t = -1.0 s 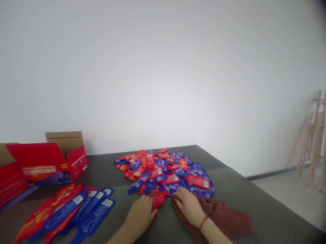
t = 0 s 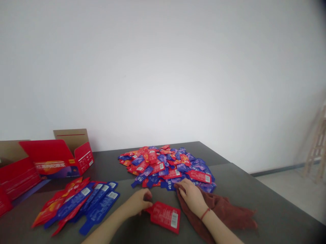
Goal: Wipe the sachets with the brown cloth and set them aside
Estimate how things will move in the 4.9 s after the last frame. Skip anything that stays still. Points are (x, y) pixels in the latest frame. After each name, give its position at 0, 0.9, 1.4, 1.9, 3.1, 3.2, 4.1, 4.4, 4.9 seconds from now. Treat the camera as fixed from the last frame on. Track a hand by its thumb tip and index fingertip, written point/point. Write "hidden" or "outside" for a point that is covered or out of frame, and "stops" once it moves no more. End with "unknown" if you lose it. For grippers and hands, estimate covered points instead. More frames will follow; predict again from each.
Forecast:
brown cloth: (219, 211) (214, 211) (194, 206) (192, 205) (206, 211) (200, 209) (199, 209) (208, 214) (209, 215)
red sachet: (165, 216) (165, 195) (156, 195) (151, 193) (161, 204) (159, 205) (158, 204) (162, 203) (164, 202)
left hand: (149, 205)/(151, 198) (151, 199)/(155, 194) (151, 200)/(156, 199) (149, 201)/(155, 184) (154, 205)/(160, 193) (156, 205)/(162, 194) (151, 206)/(160, 194) stops
right hand: (181, 188)/(176, 187) (176, 193)/(174, 196) (159, 201)/(155, 205) (158, 194)/(156, 197) (168, 196)/(165, 199) (164, 197)/(162, 200) (164, 204)/(162, 206) (169, 196)/(168, 200) (173, 206)/(168, 208)

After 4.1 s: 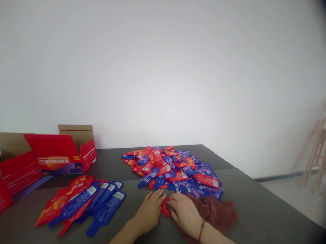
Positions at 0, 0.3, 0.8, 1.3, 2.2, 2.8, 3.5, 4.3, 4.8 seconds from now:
brown cloth: (209, 214) (218, 220) (221, 221) (204, 217) (209, 216) (222, 217) (203, 211) stops
red sachet: (166, 207) (170, 206) (172, 205) (162, 206) (165, 206) (175, 200) (163, 205) stops
left hand: (158, 209)/(167, 197) (159, 209)/(167, 197) (159, 209)/(168, 197) (154, 207)/(166, 198) (155, 208)/(167, 198) (165, 203)/(167, 205) (158, 205)/(167, 197) (155, 206)/(165, 195) (155, 207)/(166, 194)
right hand: (172, 207)/(170, 210) (177, 199)/(175, 203) (182, 210)/(176, 211) (163, 213)/(162, 214) (171, 198)/(169, 202) (188, 188)/(184, 188) (167, 201)/(166, 204) (162, 208)/(160, 209) (165, 200)/(163, 203)

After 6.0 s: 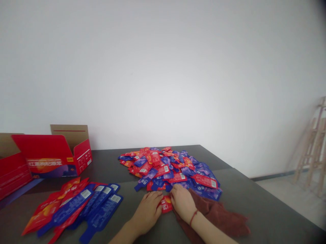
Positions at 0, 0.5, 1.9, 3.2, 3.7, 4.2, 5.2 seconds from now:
brown cloth: (212, 216) (219, 218) (213, 216) (215, 217) (216, 216) (202, 210) (202, 215)
red sachet: (167, 204) (169, 202) (95, 189) (104, 209) stops
blue sachet: (146, 180) (146, 180) (146, 180) (170, 199) (168, 200) (162, 198) (160, 199)
left hand: (160, 208)/(166, 198) (163, 213)/(166, 197) (96, 194)/(106, 184) (161, 201)/(166, 195) (152, 200)/(156, 197) (152, 201)/(156, 196) (152, 200)/(161, 195)
right hand: (173, 194)/(171, 197) (177, 195)/(175, 199) (176, 196)/(172, 198) (179, 196)/(174, 197) (177, 195)/(175, 199) (168, 206)/(163, 207) (165, 200)/(164, 203)

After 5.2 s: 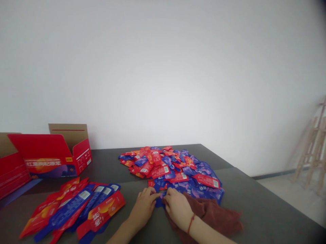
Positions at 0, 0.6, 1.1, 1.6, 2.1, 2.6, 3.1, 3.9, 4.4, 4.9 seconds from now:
brown cloth: (205, 216) (219, 221) (207, 214) (201, 216) (217, 223) (223, 224) (221, 221) (215, 219) (224, 222) (218, 218)
blue sachet: (161, 200) (169, 200) (163, 200) (161, 199) (167, 200) (169, 199) (171, 200) (173, 200) (172, 196) (171, 205)
left hand: (153, 201)/(162, 196) (154, 201)/(163, 196) (154, 200)/(162, 196) (154, 200)/(162, 196) (153, 199)/(162, 196) (155, 201)/(162, 196) (163, 208)/(167, 196) (161, 211)/(168, 197) (156, 206)/(165, 196) (154, 205)/(161, 194)
right hand: (167, 201)/(165, 204) (181, 192)/(178, 195) (170, 199)/(167, 202) (164, 205)/(162, 208) (175, 207)/(173, 211) (180, 194)/(177, 199) (179, 192)/(178, 196) (184, 238)/(174, 210) (188, 192)/(183, 187) (180, 199)/(177, 201)

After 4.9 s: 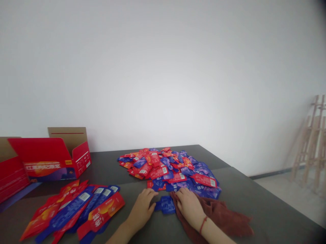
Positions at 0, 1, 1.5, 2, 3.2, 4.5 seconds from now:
brown cloth: (214, 216) (196, 207) (200, 209) (207, 209) (216, 212) (220, 219)
blue sachet: (169, 205) (159, 203) (161, 206) (165, 204) (170, 205) (168, 204)
left hand: (153, 205)/(160, 194) (152, 204)/(161, 197) (153, 203)/(161, 197) (153, 203)/(163, 194) (161, 208)/(163, 202) (156, 205)/(160, 203)
right hand: (178, 199)/(175, 200) (167, 218)/(157, 215) (169, 206)/(162, 204) (177, 211)/(166, 205) (182, 202)/(173, 197) (179, 198)/(177, 203)

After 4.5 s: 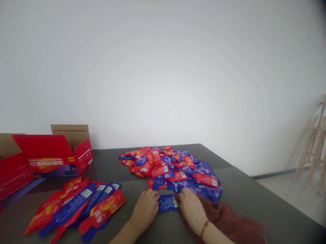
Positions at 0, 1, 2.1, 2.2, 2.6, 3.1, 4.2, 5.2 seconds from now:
brown cloth: (222, 220) (203, 213) (225, 217) (223, 218) (223, 216) (224, 217) (224, 216) (199, 209)
blue sachet: (169, 203) (161, 204) (135, 205) (119, 203) (104, 198) (104, 203) stops
red sachet: (155, 184) (155, 184) (155, 184) (155, 184) (155, 184) (157, 185) (177, 204) (160, 204)
left hand: (157, 203)/(161, 202) (153, 203)/(161, 200) (136, 213)/(142, 202) (125, 208)/(130, 199) (112, 193)/(115, 187) (156, 191)/(153, 180) (174, 215)/(170, 209) (152, 207)/(159, 195)
right hand: (180, 197)/(178, 202) (168, 200)/(167, 203) (183, 199)/(180, 202) (183, 199)/(180, 202) (183, 198)/(181, 202) (183, 197)/(181, 201) (186, 192)/(181, 193) (169, 212)/(162, 214)

